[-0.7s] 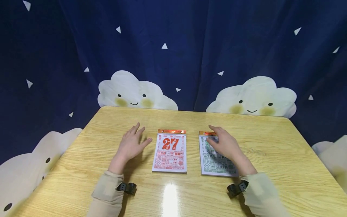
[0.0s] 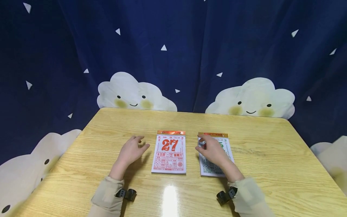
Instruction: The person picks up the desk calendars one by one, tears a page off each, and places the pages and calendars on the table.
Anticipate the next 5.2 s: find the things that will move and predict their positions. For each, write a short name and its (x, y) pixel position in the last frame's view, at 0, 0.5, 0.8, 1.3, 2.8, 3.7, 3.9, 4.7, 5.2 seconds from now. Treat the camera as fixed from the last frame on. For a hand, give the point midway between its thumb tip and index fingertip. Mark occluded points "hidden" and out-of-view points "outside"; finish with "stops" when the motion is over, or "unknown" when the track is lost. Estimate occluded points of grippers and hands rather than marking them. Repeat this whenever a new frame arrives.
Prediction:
red-printed tear-off calendar: (169, 153) (169, 153) (169, 153) (169, 152) (175, 141) (182, 136) (183, 133) stops
calendar page with red 27: (169, 154) (169, 154) (169, 154) (169, 154) (175, 143) (182, 138) (183, 135) stops
left hand: (148, 141) (152, 146) (156, 149) (158, 152) (161, 140) (167, 135) (167, 132) stops
right hand: (198, 141) (189, 148) (186, 151) (185, 153) (191, 142) (199, 137) (200, 135) (200, 131) (185, 153)

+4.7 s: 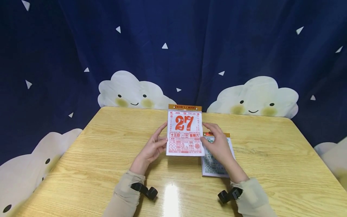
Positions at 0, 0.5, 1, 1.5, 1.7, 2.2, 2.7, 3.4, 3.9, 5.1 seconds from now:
red-printed tear-off calendar: (185, 131) (185, 131) (185, 131) (184, 131) (184, 130) (184, 132) (184, 132) (183, 133) (184, 135) (185, 139)
calendar page with red 27: (185, 133) (185, 133) (185, 132) (184, 131) (184, 129) (189, 124) (197, 120) (200, 117) (201, 115) (203, 113)
right hand: (202, 131) (186, 153) (186, 151) (187, 148) (190, 143) (203, 125) (210, 119) (214, 116) (214, 108) (214, 101)

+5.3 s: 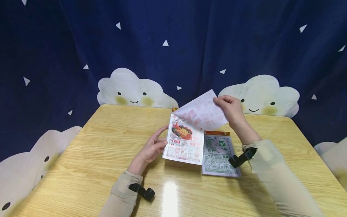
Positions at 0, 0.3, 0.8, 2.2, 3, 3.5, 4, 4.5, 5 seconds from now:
red-printed tear-off calendar: (185, 137) (184, 136) (183, 135) (182, 131) (175, 128) (174, 129) (166, 128) (161, 128) (157, 129)
calendar page with red 27: (204, 112) (203, 113) (203, 112) (200, 115) (200, 109) (201, 109) (205, 104) (209, 102) (207, 105)
left hand: (169, 134) (168, 133) (168, 132) (165, 130) (159, 128) (157, 129) (151, 129) (146, 130) (142, 131)
right hand: (215, 100) (215, 102) (215, 101) (212, 103) (219, 99) (221, 99) (226, 98) (230, 97) (225, 99)

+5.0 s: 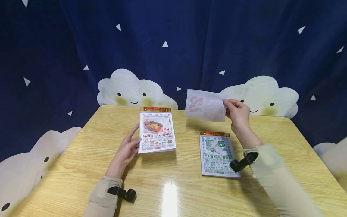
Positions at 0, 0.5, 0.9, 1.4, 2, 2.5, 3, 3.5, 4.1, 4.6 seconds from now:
red-printed tear-off calendar: (157, 130) (154, 131) (153, 132) (152, 134) (154, 136) (152, 138) (148, 139) stops
calendar page with red 27: (207, 105) (205, 111) (198, 124) (185, 130) (180, 138) (180, 143) stops
left hand: (142, 131) (139, 132) (138, 133) (137, 134) (139, 136) (138, 137) (135, 137) (135, 139) (135, 140) (140, 136)
right hand: (225, 100) (216, 103) (204, 110) (191, 122) (176, 141) (174, 149) (173, 152) (172, 155) (172, 156) (180, 148)

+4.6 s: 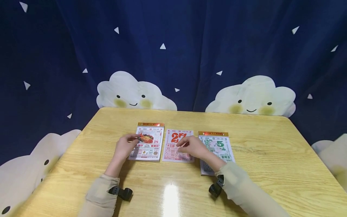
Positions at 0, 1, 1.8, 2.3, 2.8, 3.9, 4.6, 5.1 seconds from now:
green-printed tear-off calendar: (217, 154) (217, 154) (217, 154) (217, 154) (217, 154) (217, 150) (215, 144) (206, 138)
calendar page with green 5: (217, 155) (217, 155) (217, 155) (217, 155) (217, 155) (217, 152) (215, 146) (206, 140)
left hand: (140, 138) (167, 139) (182, 144) (195, 148) (200, 151) (201, 144) (199, 139) (189, 134)
right hand: (179, 149) (205, 137) (217, 141) (228, 142) (231, 147) (232, 146) (232, 138) (223, 133)

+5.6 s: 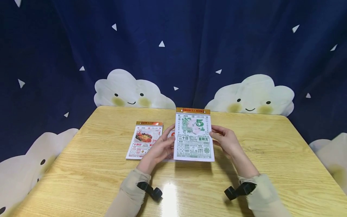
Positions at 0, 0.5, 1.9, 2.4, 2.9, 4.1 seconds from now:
calendar page with green 5: (194, 137) (192, 135) (189, 131) (189, 130) (190, 128) (202, 118)
right hand: (210, 129) (208, 126) (191, 151) (194, 145) (199, 134) (216, 113)

